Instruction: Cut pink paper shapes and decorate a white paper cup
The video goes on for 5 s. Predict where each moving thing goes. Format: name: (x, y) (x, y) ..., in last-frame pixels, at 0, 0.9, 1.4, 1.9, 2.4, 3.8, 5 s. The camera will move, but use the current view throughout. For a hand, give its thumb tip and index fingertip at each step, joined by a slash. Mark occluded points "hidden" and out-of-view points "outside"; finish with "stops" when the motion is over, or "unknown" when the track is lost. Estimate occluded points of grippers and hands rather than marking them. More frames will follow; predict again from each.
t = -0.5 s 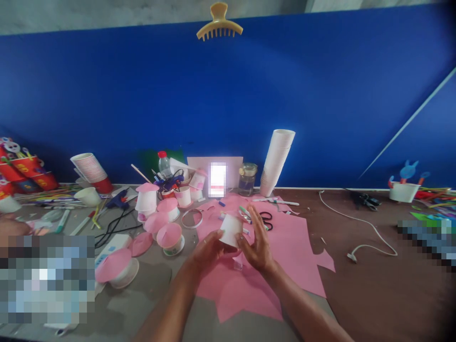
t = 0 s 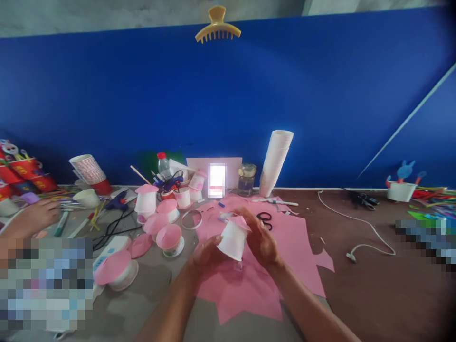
white paper cup with pink cone top: (234, 237) (234, 231) (234, 230) (234, 228) (235, 228) (231, 232) (227, 234)
left hand: (220, 235)/(236, 238) (229, 243)/(233, 220) (231, 241)/(232, 219) (233, 241)/(230, 220) (233, 242)/(230, 220) (217, 220)/(219, 222) (216, 222)/(215, 231)
right hand: (259, 220)/(240, 207) (243, 230)/(237, 219) (257, 214)/(248, 214) (246, 219)/(247, 221) (247, 220)/(246, 216) (240, 224)/(241, 229) (241, 228)/(248, 237)

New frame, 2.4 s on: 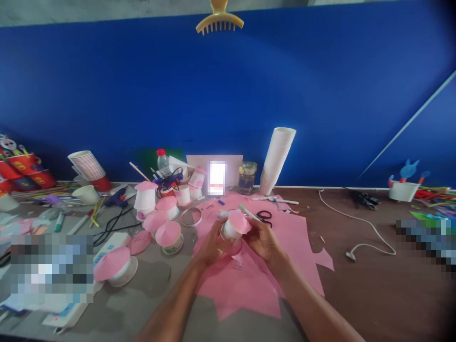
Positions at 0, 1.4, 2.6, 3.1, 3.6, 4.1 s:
white paper cup with pink cone top: (235, 226) (230, 230) (227, 231) stops
left hand: (233, 240)/(229, 218) (216, 218)/(219, 220) (215, 220)/(215, 228) (215, 220)/(214, 229) (214, 219)/(214, 227) (217, 221)/(215, 231)
right hand: (247, 218)/(246, 214) (239, 222)/(241, 226) (240, 226)/(248, 235) (238, 229)/(246, 236) (240, 221)/(245, 234) (236, 225)/(236, 226)

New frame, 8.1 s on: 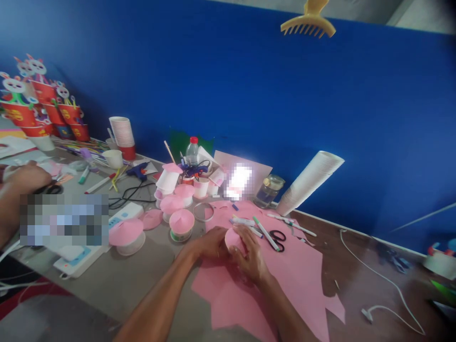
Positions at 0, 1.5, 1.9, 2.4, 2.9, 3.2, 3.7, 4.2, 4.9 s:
white paper cup with pink cone top: (234, 240) (234, 228) (233, 224) (233, 222) (236, 224) (238, 221) (161, 207) (122, 216) (142, 212)
left hand: (229, 253)/(234, 247) (236, 239)/(237, 229) (231, 225)/(236, 233) unknown
right hand: (234, 246)/(234, 229) (250, 241)/(250, 226) (240, 246)/(242, 227) (243, 251)/(245, 228) (236, 253)/(235, 229) (232, 251)/(227, 235) (233, 246)/(229, 235) (233, 246)/(228, 236) (236, 243)/(229, 235)

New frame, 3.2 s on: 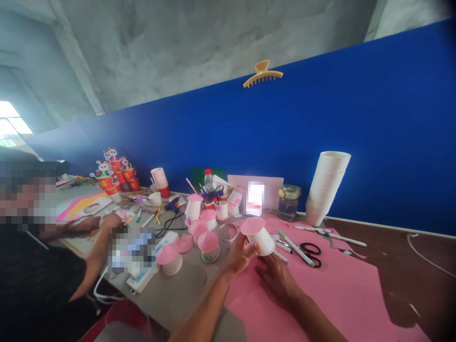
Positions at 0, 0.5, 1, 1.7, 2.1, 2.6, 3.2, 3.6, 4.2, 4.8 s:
white paper cup with pink cone top: (258, 236) (190, 230) (166, 242) (179, 237) stops
white pen with blue-grey cap: (280, 256) (280, 256) (280, 256) (280, 256) (280, 256) (272, 250) (268, 245) (261, 246) stops
left hand: (258, 244)/(259, 231) (197, 240)/(193, 230) (169, 246)/(161, 246) (194, 263)/(189, 250) (249, 258)/(250, 255) (250, 251)/(252, 243) (249, 252)/(253, 249) (251, 253)/(255, 252) (253, 256)/(257, 257) (253, 257)/(256, 255)
right hand: (259, 267)/(252, 252) (258, 262)/(254, 252) (259, 262)/(254, 253) (260, 258)/(254, 251) (263, 255)/(256, 251) (271, 251)/(263, 251) (277, 252)/(272, 251) (276, 254)/(271, 245) (276, 254)/(270, 252) (280, 254)/(274, 246)

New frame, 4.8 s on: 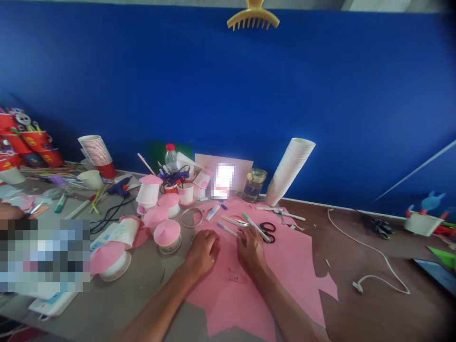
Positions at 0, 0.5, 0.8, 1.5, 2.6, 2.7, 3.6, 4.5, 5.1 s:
black-handled scissors: (264, 230) (264, 230) (264, 230) (264, 230) (264, 230) (264, 230) (259, 230) (251, 237) (256, 239)
white marker with green cap: (255, 226) (253, 225) (252, 224) hidden (217, 220) (217, 216) stops
white pen with blue-grey cap: (228, 230) (232, 233) (232, 233) (224, 225) (221, 218) stops
left hand: (217, 243)/(221, 241) (217, 247)/(220, 239) (217, 248)/(220, 239) (217, 249)/(221, 240) (218, 251)/(220, 240) (217, 251)/(219, 242) (235, 281)/(240, 263) (206, 231)/(208, 225) (204, 233)/(206, 225)
right hand: (242, 236)/(237, 229) (261, 233)/(257, 225) (258, 233)/(255, 226) (234, 232)/(231, 225) (217, 210)/(218, 211) (222, 208)/(222, 209) (268, 232)/(261, 227) (258, 240)/(254, 235) (212, 205)/(216, 204)

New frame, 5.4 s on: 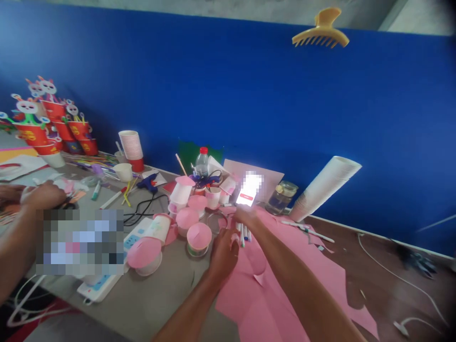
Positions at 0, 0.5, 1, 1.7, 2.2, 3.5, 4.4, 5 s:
black-handled scissors: (294, 257) (298, 258) (298, 258) (298, 258) (298, 258) (284, 247) (319, 247) (328, 249)
white marker with pale green cap: (246, 222) (264, 230) (269, 246) (273, 244) (269, 245) (258, 242) (233, 230) (223, 219)
left hand: (235, 242)/(240, 232) (248, 238)/(244, 234) (262, 250)/(257, 244) (260, 247)/(255, 242) (258, 247)/(254, 245) (268, 270)/(271, 264) (225, 232)/(231, 222) (279, 260)/(269, 254)
right hand: (235, 216)/(237, 213) (268, 224)/(269, 229) (277, 239)/(276, 246) (281, 241)/(280, 242) (275, 243)/(274, 245) (294, 256)/(287, 248) (327, 249)/(317, 243) (334, 248)/(332, 246)

